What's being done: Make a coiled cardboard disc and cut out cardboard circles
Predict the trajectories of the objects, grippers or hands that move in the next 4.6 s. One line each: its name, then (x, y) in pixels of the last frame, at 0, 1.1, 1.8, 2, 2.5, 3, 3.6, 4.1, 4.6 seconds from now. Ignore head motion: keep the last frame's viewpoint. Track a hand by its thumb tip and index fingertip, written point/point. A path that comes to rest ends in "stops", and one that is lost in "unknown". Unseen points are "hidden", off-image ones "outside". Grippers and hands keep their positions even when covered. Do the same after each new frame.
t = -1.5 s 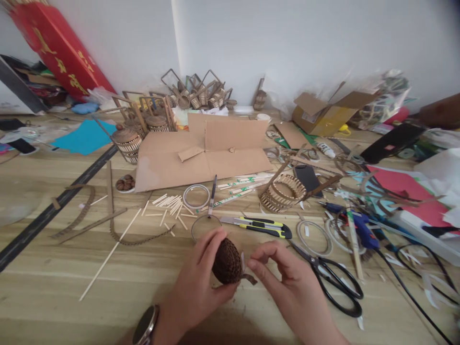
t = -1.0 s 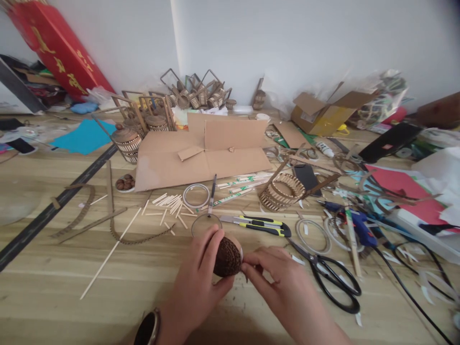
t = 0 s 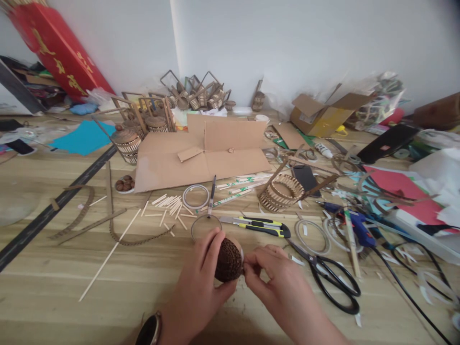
white tape backing strip: hidden hidden hidden hidden hidden hidden (258, 252) (255, 270) (255, 270)
left hand: (221, 268)/(223, 232) (223, 263)/(222, 234) (219, 262)/(222, 232) (219, 262)/(222, 232) (219, 262)/(222, 233) (221, 262)/(223, 233) (222, 272)/(222, 232) (230, 276)/(223, 234) (232, 289)/(230, 238)
right hand: (251, 262)/(246, 277) (250, 263)/(245, 272) (245, 261)/(240, 269) (247, 262)/(243, 271) (249, 262)/(241, 268) (248, 262)/(244, 271) (276, 242)/(271, 250) (257, 263)/(252, 256) (250, 263)/(254, 274)

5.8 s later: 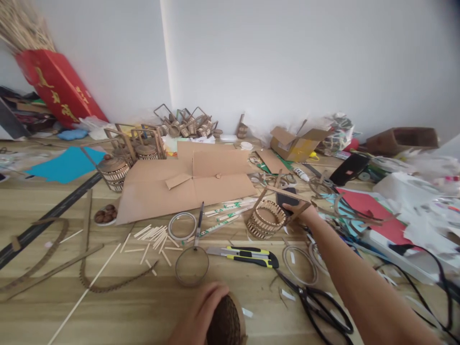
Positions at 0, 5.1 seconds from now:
large coiled cardboard disc: (226, 324) (215, 317)
left hand: (220, 330)/(228, 290) outside/(216, 281)

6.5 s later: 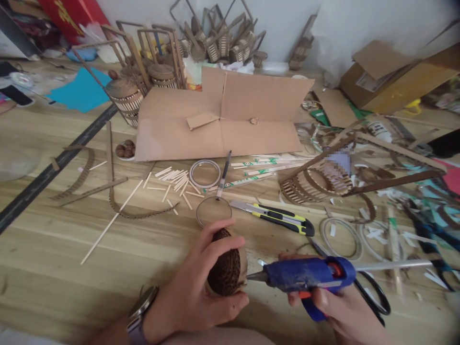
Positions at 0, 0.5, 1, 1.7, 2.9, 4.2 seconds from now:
large coiled cardboard disc: (228, 264) (229, 267) (229, 270) (228, 275) stops
blue hot glue gun: (308, 277) (308, 282) (308, 286) (306, 293) (306, 294) (312, 282)
left hand: (241, 295)/(245, 244) (239, 296)/(246, 245) (236, 300)/(249, 249) (250, 322)/(249, 255) (245, 329)/(247, 256) (235, 296)/(248, 258)
right hand: (310, 295)/(280, 270) (311, 302)/(281, 267) (313, 309)/(280, 279) (314, 324)/(297, 318) (310, 323)/(298, 310) (324, 307)/(288, 296)

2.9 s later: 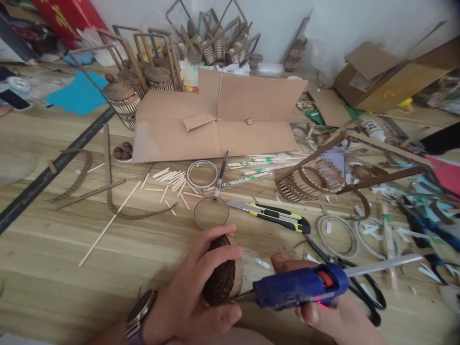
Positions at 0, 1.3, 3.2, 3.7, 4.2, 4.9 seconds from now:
large coiled cardboard disc: (223, 273) (221, 272) (236, 247) stops
blue hot glue gun: (300, 289) (305, 277) (318, 238) (320, 237) (314, 239) (307, 242)
left hand: (239, 324)/(241, 253) (230, 291)/(243, 255) unknown
right hand: (303, 316)/(293, 306) (316, 300)/(283, 292) (317, 230)/(299, 240) (320, 233)/(301, 244) unknown

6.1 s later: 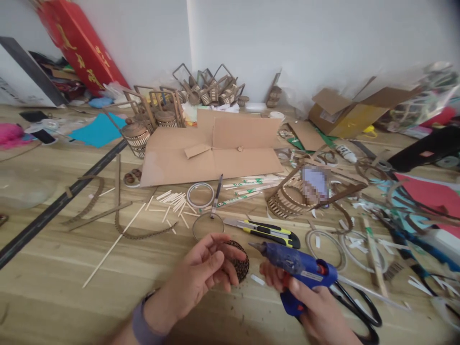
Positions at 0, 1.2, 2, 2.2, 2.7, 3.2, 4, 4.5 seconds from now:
blue hot glue gun: (298, 269) (284, 280) stops
left hand: (228, 253)/(231, 244) (220, 254)/(219, 240) (222, 251)/(220, 237) (221, 250)/(221, 238) (223, 252)/(220, 239) (224, 254)/(221, 241) stops
right hand: (289, 276)/(279, 286) (269, 284)/(257, 282) (259, 286)/(258, 294) (258, 284)/(260, 295) (257, 285)/(266, 299) (258, 283)/(267, 301) stops

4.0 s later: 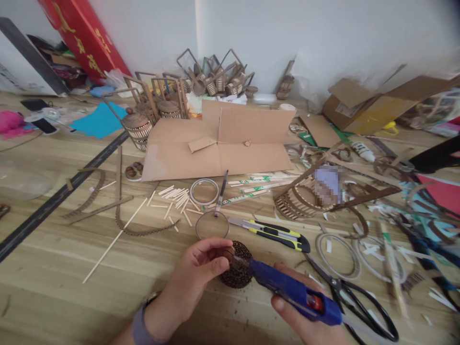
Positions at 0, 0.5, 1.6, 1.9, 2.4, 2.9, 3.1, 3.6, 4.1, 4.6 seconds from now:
blue hot glue gun: (294, 291) (294, 291) (292, 291) (293, 291) (297, 292) (294, 283) (306, 258) (315, 274) (333, 279) outside
left hand: (233, 260)/(229, 243) (233, 260)/(230, 244) (233, 261)/(227, 245) (231, 258)/(227, 242) (232, 258)/(228, 245) (230, 256)/(226, 244) (232, 258)/(229, 245) (231, 267)/(248, 259) stops
right hand: (269, 294)/(274, 310) (268, 290)/(274, 307) (266, 290)/(274, 305) (267, 289)/(277, 305) (270, 291)/(275, 307) (271, 283)/(276, 292) (290, 278)/(278, 265) (298, 302)/(289, 262) (316, 306)/(304, 268) (432, 299)/(426, 294)

